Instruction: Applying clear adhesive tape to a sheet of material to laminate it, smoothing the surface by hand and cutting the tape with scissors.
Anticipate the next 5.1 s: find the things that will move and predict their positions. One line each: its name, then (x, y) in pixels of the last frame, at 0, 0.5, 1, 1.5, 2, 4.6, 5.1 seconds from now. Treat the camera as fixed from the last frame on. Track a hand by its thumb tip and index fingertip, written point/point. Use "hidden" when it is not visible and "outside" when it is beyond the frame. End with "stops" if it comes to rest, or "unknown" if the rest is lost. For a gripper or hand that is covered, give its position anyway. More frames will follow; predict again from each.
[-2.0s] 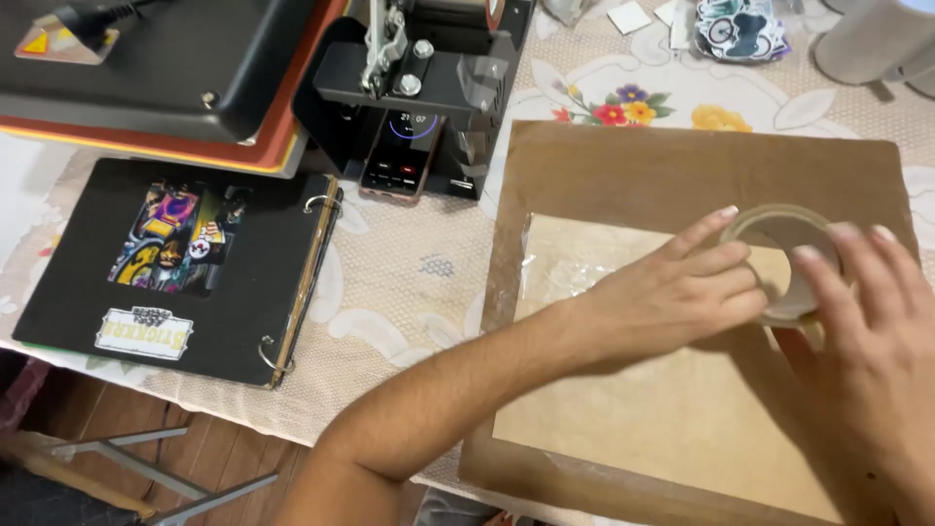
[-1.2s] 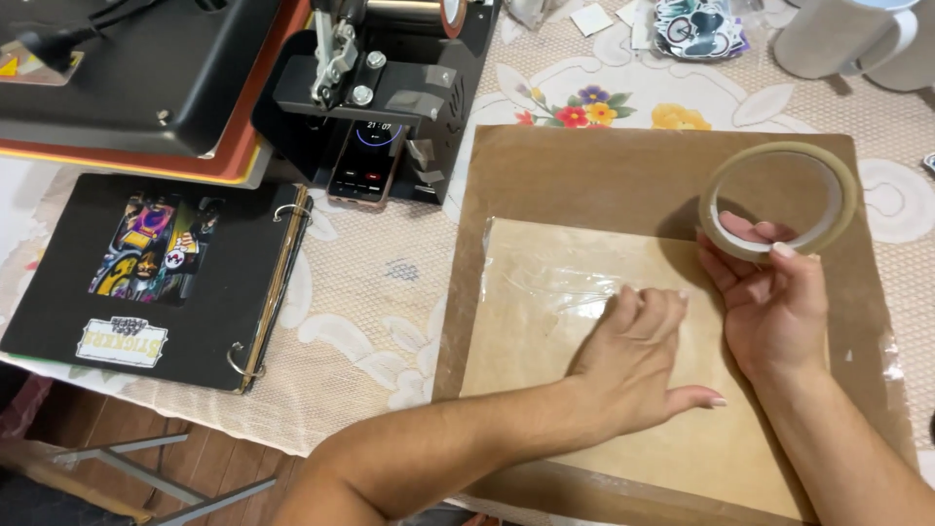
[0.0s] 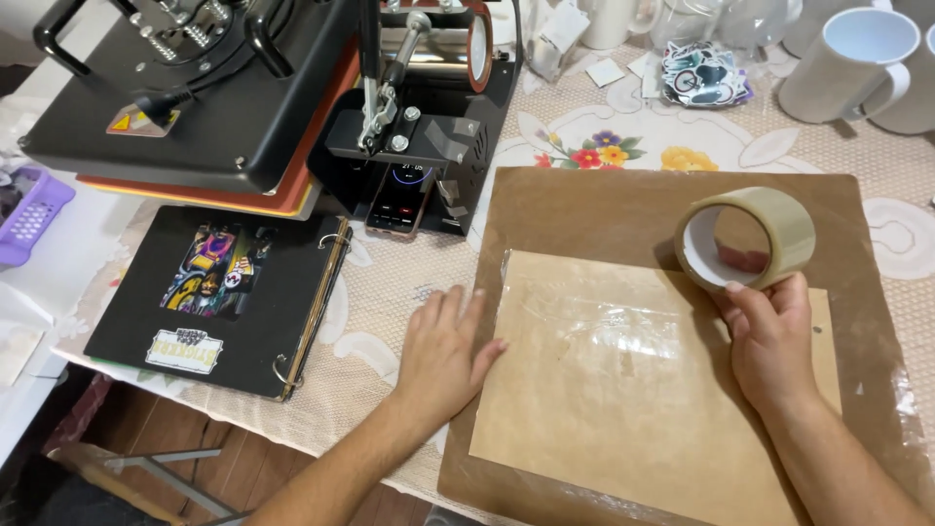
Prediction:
roll of clear packing tape: (745, 240) (760, 299) (742, 330) (725, 330) (719, 331) hidden hidden
left hand: (506, 340)/(479, 288) (581, 318)/(585, 294) (664, 294)/(681, 272) (654, 315)/(656, 296) (638, 302)/(639, 314) (483, 342)/(456, 313) (490, 344)/(460, 314)
right hand: (733, 284)/(754, 260) (749, 321)/(783, 289) (769, 324)/(790, 322) (743, 326)/(784, 326) (735, 329)/(775, 329) unknown

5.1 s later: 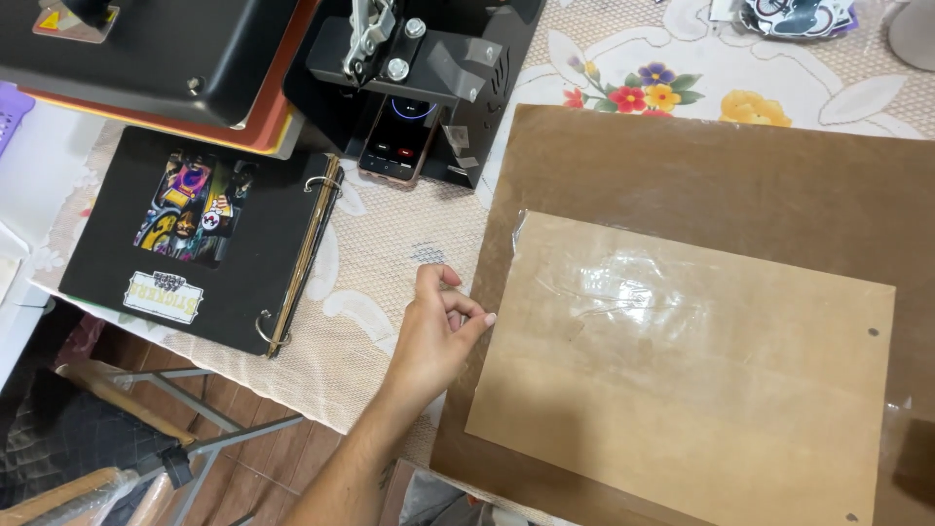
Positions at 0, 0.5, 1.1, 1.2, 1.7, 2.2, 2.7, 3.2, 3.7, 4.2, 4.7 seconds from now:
left hand: (489, 322)/(459, 284) (489, 316)/(454, 286) (490, 318)/(456, 290) (490, 317)/(456, 289) (492, 318)/(460, 290) (496, 318)/(464, 292) (499, 306)/(471, 298) (626, 441)/(607, 348) (713, 489)/(734, 403) (743, 507)/(825, 416) (789, 524)/(888, 452)

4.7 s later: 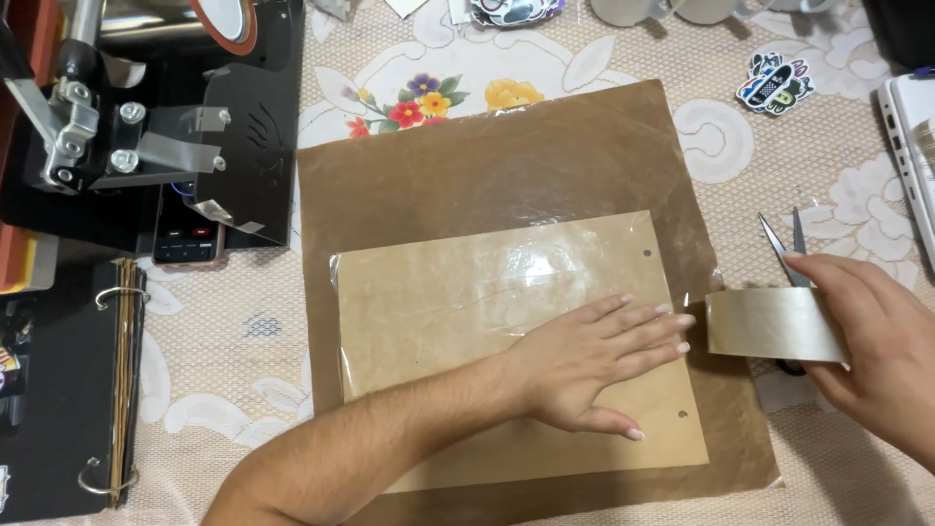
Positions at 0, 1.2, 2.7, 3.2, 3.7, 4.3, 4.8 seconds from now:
roll of clear packing tape: (774, 324) (804, 288) (781, 307) (808, 311) (823, 317) (824, 322) (883, 279)
black-handled scissors: (798, 275) (834, 353) hidden hidden (776, 480) (753, 410) (757, 400)
left hand: (638, 437)/(685, 344) (836, 268)/(898, 221) (792, 315)/(878, 261) (845, 299)/(911, 259) (875, 303)/(927, 271) (876, 307)/(932, 281) (903, 262)/outside
right hand: (811, 348)/(793, 257) (811, 344)/(846, 363) (933, 382)/(924, 365) unknown

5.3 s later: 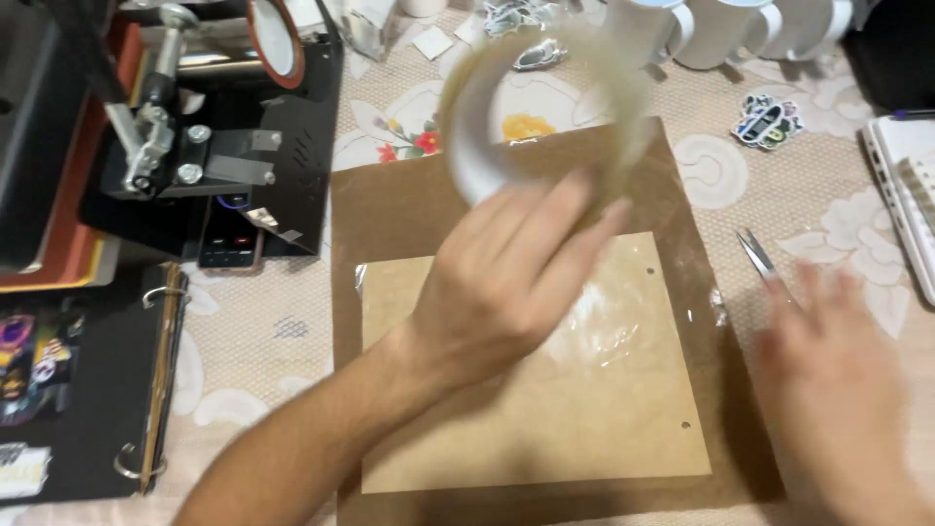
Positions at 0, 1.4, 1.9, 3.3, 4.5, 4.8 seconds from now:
roll of clear packing tape: (544, 129) (469, 194) stops
left hand: (609, 221)/(595, 227) (495, 389)/(496, 322) (482, 392)/(422, 317) (427, 387)/(427, 340) (385, 288)/(362, 257) (384, 308)/(373, 299)
right hand: (738, 354)/(745, 328) (519, 304)/(537, 280) (559, 279)/(557, 257) (549, 277)/(552, 260) (549, 284)/(546, 273) (552, 283)/(546, 274)

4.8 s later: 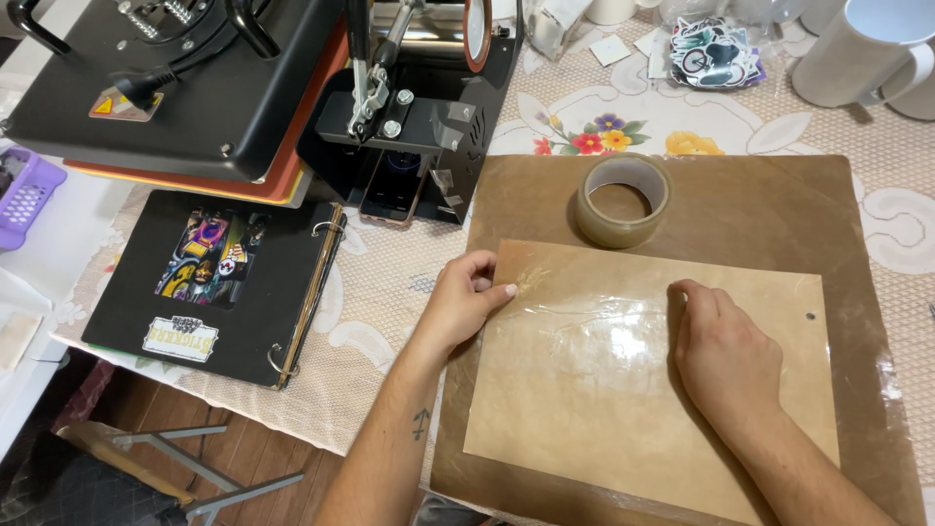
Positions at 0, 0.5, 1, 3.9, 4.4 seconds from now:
roll of clear packing tape: (622, 200) (622, 200) (622, 200) (622, 200) (640, 180)
tan paper sheet with two punched holes: (654, 380) (652, 377) (655, 373) hidden (751, 342)
left hand: (516, 288)/(507, 277) (505, 294)/(498, 294) (510, 307)/(506, 302) (691, 339)/(708, 282) (489, 235)/(578, 264)

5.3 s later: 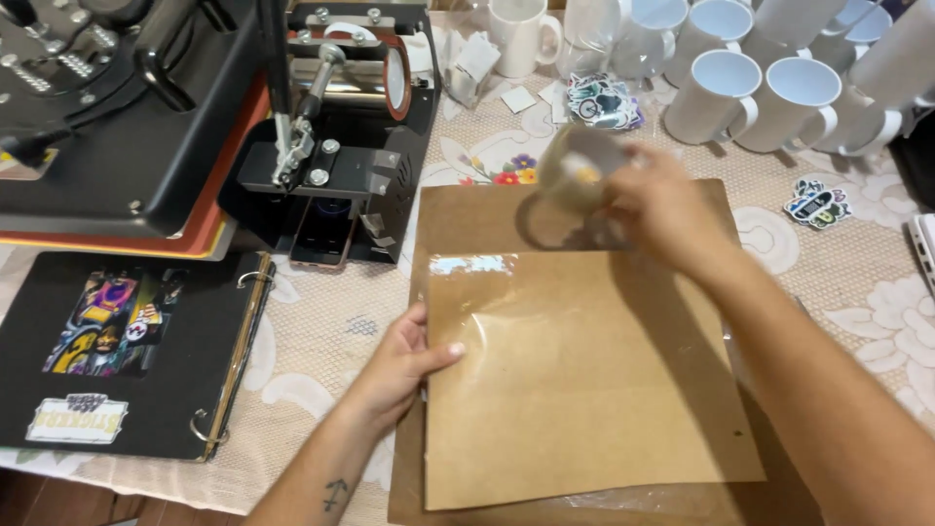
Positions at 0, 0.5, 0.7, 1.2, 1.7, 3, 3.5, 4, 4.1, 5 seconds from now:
roll of clear packing tape: (584, 172) (920, 182) (869, 209) (816, 251) (801, 251) (802, 361) (790, 410) (758, 409) (752, 409) (756, 360)
tan paper sheet with two punched holes: (587, 373) (582, 315) (582, 316) (579, 321) (584, 332) stops
left hand: (463, 350)/(458, 304) (473, 288)/(475, 251) (473, 292)/(474, 256) (452, 301)/(426, 248) (443, 453)/(457, 386) (701, 350)/(716, 340) (712, 354)/(726, 344) (722, 394)/(733, 353) (709, 390)/(715, 329) (669, 309)/(657, 278)
right hand: (621, 219)/(605, 204) (911, 246)/(912, 225) (853, 265)/(879, 234) (758, 294)/(839, 273) (747, 286)/(808, 272) (764, 371)/(784, 396) (724, 450)/(722, 441) (703, 484)/(707, 448) (708, 468)/(714, 448) (795, 402)/(859, 433)

